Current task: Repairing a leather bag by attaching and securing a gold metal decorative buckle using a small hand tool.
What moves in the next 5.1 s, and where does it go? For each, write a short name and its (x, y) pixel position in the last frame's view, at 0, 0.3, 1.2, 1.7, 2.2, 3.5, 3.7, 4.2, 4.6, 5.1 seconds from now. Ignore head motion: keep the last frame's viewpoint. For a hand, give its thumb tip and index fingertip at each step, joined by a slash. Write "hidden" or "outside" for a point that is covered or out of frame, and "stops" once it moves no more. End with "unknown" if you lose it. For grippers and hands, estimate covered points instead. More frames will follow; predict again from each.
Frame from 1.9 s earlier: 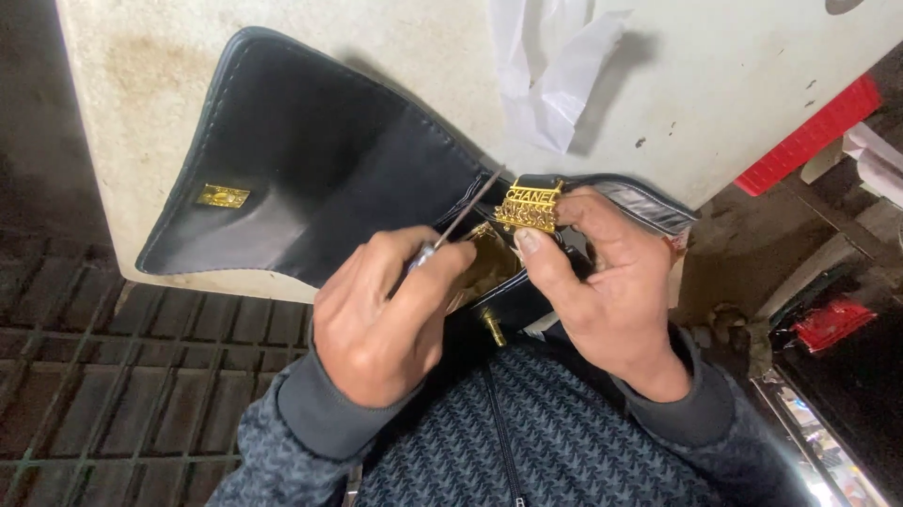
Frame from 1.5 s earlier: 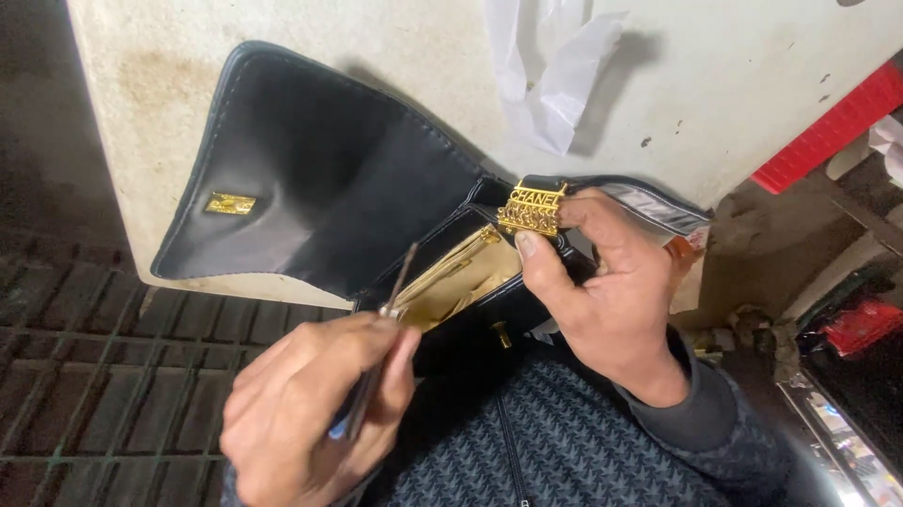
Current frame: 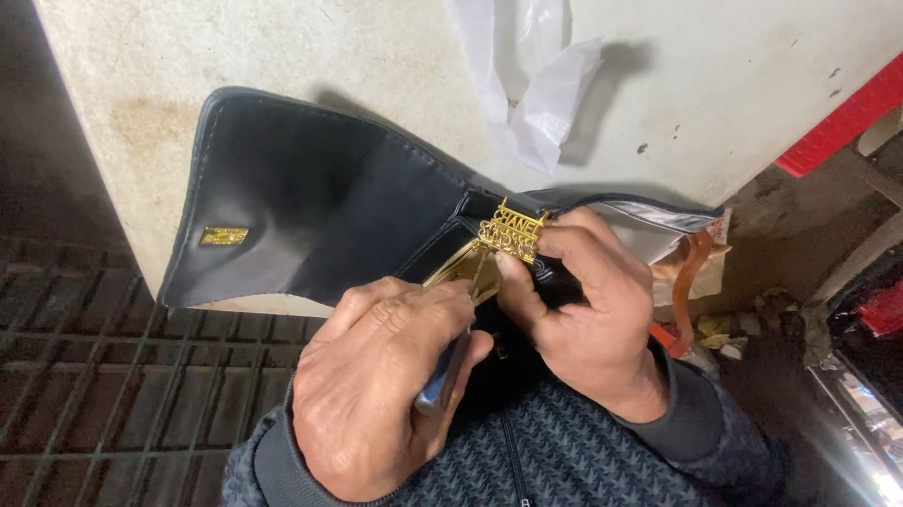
black leather handbag: (402, 246) (399, 246) (395, 248) (388, 248) (381, 256) (376, 240) (379, 238) (345, 213) (333, 212) (346, 211)
gold lettered buckle: (512, 231) (509, 232) (503, 234) (499, 233) (496, 237) (500, 221) (500, 217) (505, 206) (507, 199) (507, 191)
blue-handled screwdriver: (457, 331) (456, 326) (438, 313) (416, 318) (414, 326) (423, 311) (423, 308) (407, 275) (389, 249) (440, 232)
left hand: (480, 339)/(469, 308) (485, 341)/(458, 313) (481, 322)/(438, 308) (441, 337)/(396, 295) (430, 330)/(411, 314) (404, 276)/(415, 281) (401, 271)/(418, 270) (421, 264)/(432, 255) (410, 239)/(422, 229) (447, 229)/(469, 206)
right hand: (503, 251)/(537, 261) (502, 251)/(534, 259) (492, 253)/(524, 259) (490, 257)/(520, 260) (484, 262)/(500, 249) (499, 243)/(503, 231) (500, 241)/(500, 223) (505, 229)/(498, 222) (503, 220)/(501, 224) (503, 214)/(496, 210)

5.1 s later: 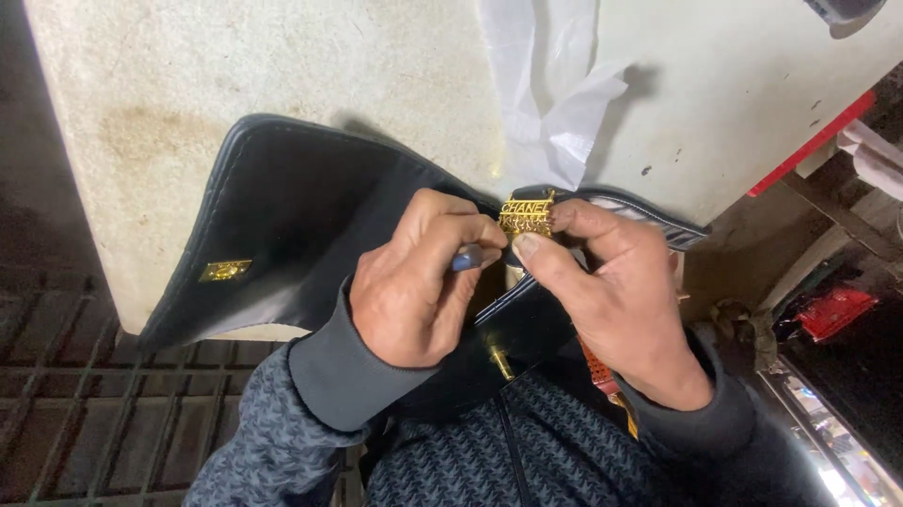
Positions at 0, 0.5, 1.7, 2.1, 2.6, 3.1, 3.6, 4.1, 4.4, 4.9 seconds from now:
black leather handbag: (360, 237) (368, 227) (365, 220) (366, 218) (368, 216) (374, 217) (377, 218) stops
blue-handled screwdriver: (464, 259) (468, 254) (454, 248) (453, 245) (451, 241) (465, 262) (478, 268) (481, 262) (472, 267) (480, 272)
left hand: (472, 257)/(494, 233) (488, 248)/(503, 228) (500, 248)/(498, 241) (497, 248)/(494, 242) (499, 248)/(495, 248) (491, 261)/(497, 241) (488, 245)/(494, 239) (490, 252)/(496, 238) (480, 251)/(496, 238) (498, 256)/(498, 245)
right hand: (523, 240)/(514, 236) (525, 240)/(517, 233) (526, 245)/(531, 251) (524, 246)/(530, 253) (524, 252)/(530, 246) stops

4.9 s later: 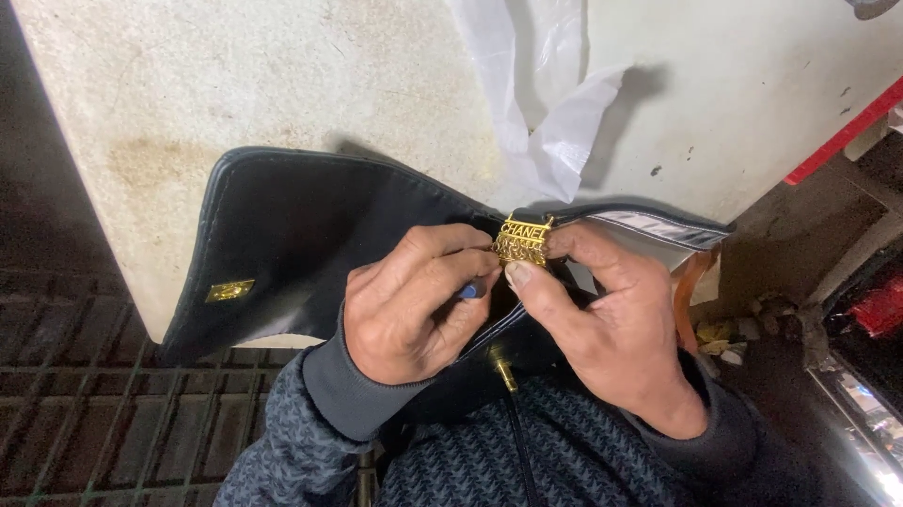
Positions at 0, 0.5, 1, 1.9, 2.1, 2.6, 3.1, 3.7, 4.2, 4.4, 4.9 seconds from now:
black leather handbag: (374, 239) (368, 238) (376, 240) (365, 236) (363, 236) (359, 231) (356, 234) (352, 237) (401, 283) stops
blue-handled screwdriver: (468, 290) (458, 282) (477, 294) (448, 274) (445, 267) (445, 257) (432, 264) (406, 284) (366, 381) (397, 368) (412, 348)
left hand: (486, 274)/(487, 262) (475, 273)/(485, 261) (473, 269)/(490, 261) (486, 275)/(483, 263) (488, 270)/(481, 273) (486, 263)/(475, 272) (485, 262)/(477, 267) (457, 272)/(461, 262) (381, 403)/(352, 364) (418, 388)/(386, 356) (431, 367)/(399, 335)

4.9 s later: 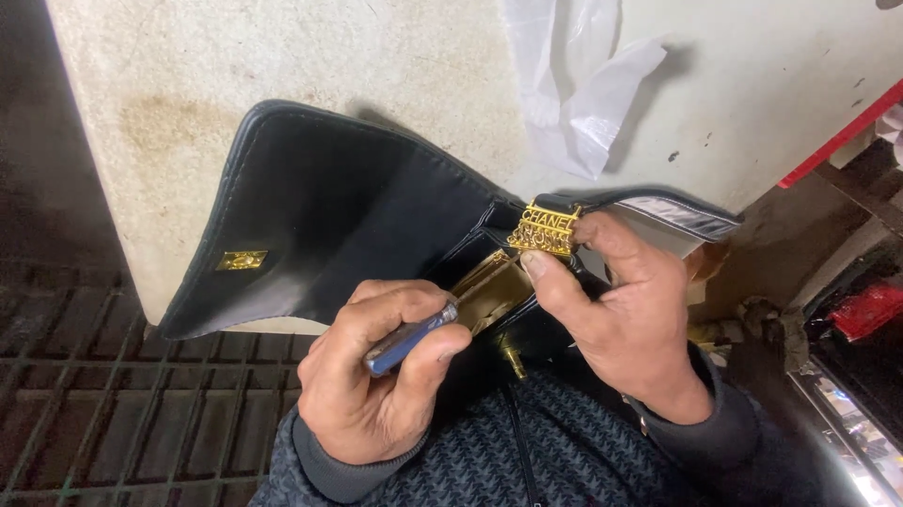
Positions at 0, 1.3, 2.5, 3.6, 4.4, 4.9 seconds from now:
black leather handbag: (420, 258) (427, 263) (433, 260) (447, 255) stops
gold lettered buckle: (545, 230) (547, 226) (555, 222) (556, 210) stops
blue-handled screwdriver: (440, 318) (489, 304) (490, 298) (521, 276) (512, 278) (512, 283)
left hand: (460, 338)/(426, 306) (494, 366)/(474, 313) (489, 346)/(482, 313) (533, 327)/(519, 301) (524, 334)/(493, 293) (508, 336)/(505, 302)
right hand: (535, 256)/(547, 247) (536, 250)/(540, 236) (543, 248)/(548, 229) (548, 237)/(566, 234) (550, 231)/(565, 222) (552, 231)/(563, 218)

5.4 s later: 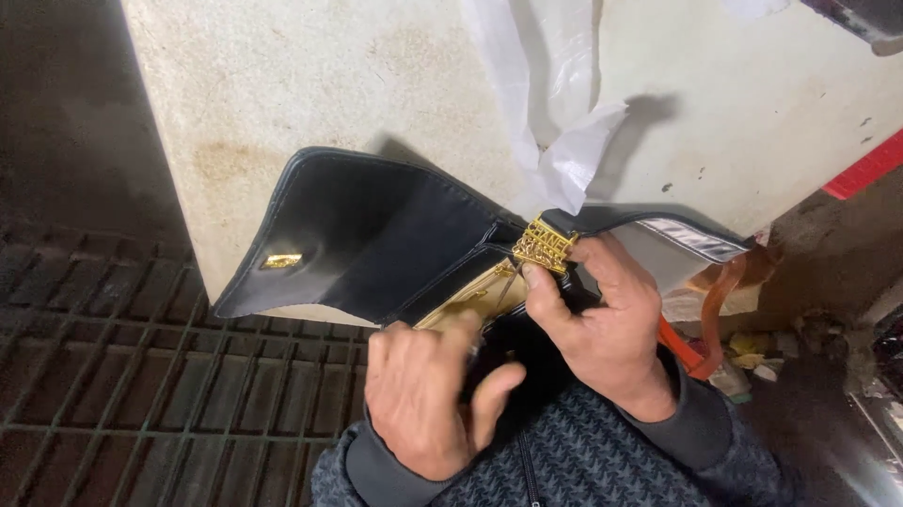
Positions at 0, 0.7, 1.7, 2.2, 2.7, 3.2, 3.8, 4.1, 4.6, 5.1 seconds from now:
black leather handbag: (437, 282) (438, 282) (438, 277) (437, 277) (434, 277) (429, 276) (426, 275) (421, 264) (381, 224) (378, 222)
blue-handled screwdriver: (483, 327) (490, 314) (488, 316) (457, 336) (467, 339) (481, 316) (382, 348) (340, 296) (341, 269) (334, 269)
left hand: (497, 364)/(477, 327) (494, 346)/(485, 330) (478, 350)/(478, 330) (472, 344)/(457, 323) (479, 345)/(466, 333) (477, 350)/(469, 329) (402, 360)/(365, 346) (399, 318)/(429, 294) (482, 256)/(497, 243) (494, 273)/(491, 251)
right hand: (532, 268)/(545, 256) (536, 269)/(553, 270) (534, 268)/(552, 261) (535, 272)/(545, 255) (532, 269)/(555, 278) (535, 263)/(549, 272) (536, 258)/(557, 275) (535, 257)/(533, 248) (532, 257)/(525, 238) (532, 259)/(527, 235)

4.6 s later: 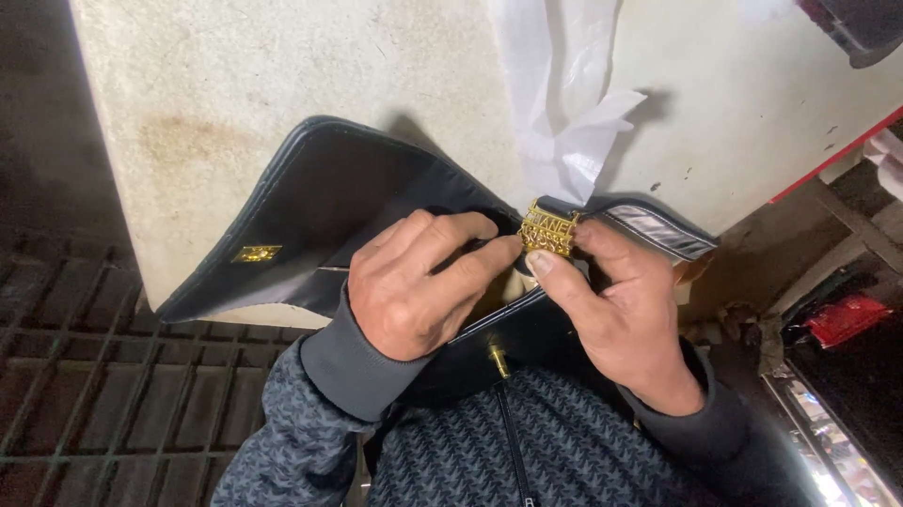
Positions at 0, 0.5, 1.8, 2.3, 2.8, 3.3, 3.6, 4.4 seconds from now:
black leather handbag: (381, 218) (376, 216) (378, 213) (367, 214) (363, 214) (376, 216) stops
blue-handled screwdriver: (341, 269) (333, 269) (322, 271) (330, 269) (326, 270) (343, 265) stops
left hand: (499, 254)/(514, 241) (513, 273)/(507, 250) (474, 255)/(474, 254) (487, 233)/(480, 247) (495, 253)/(486, 255) (519, 248)/(515, 248) (516, 254)/(532, 239) (515, 253)/(528, 237)

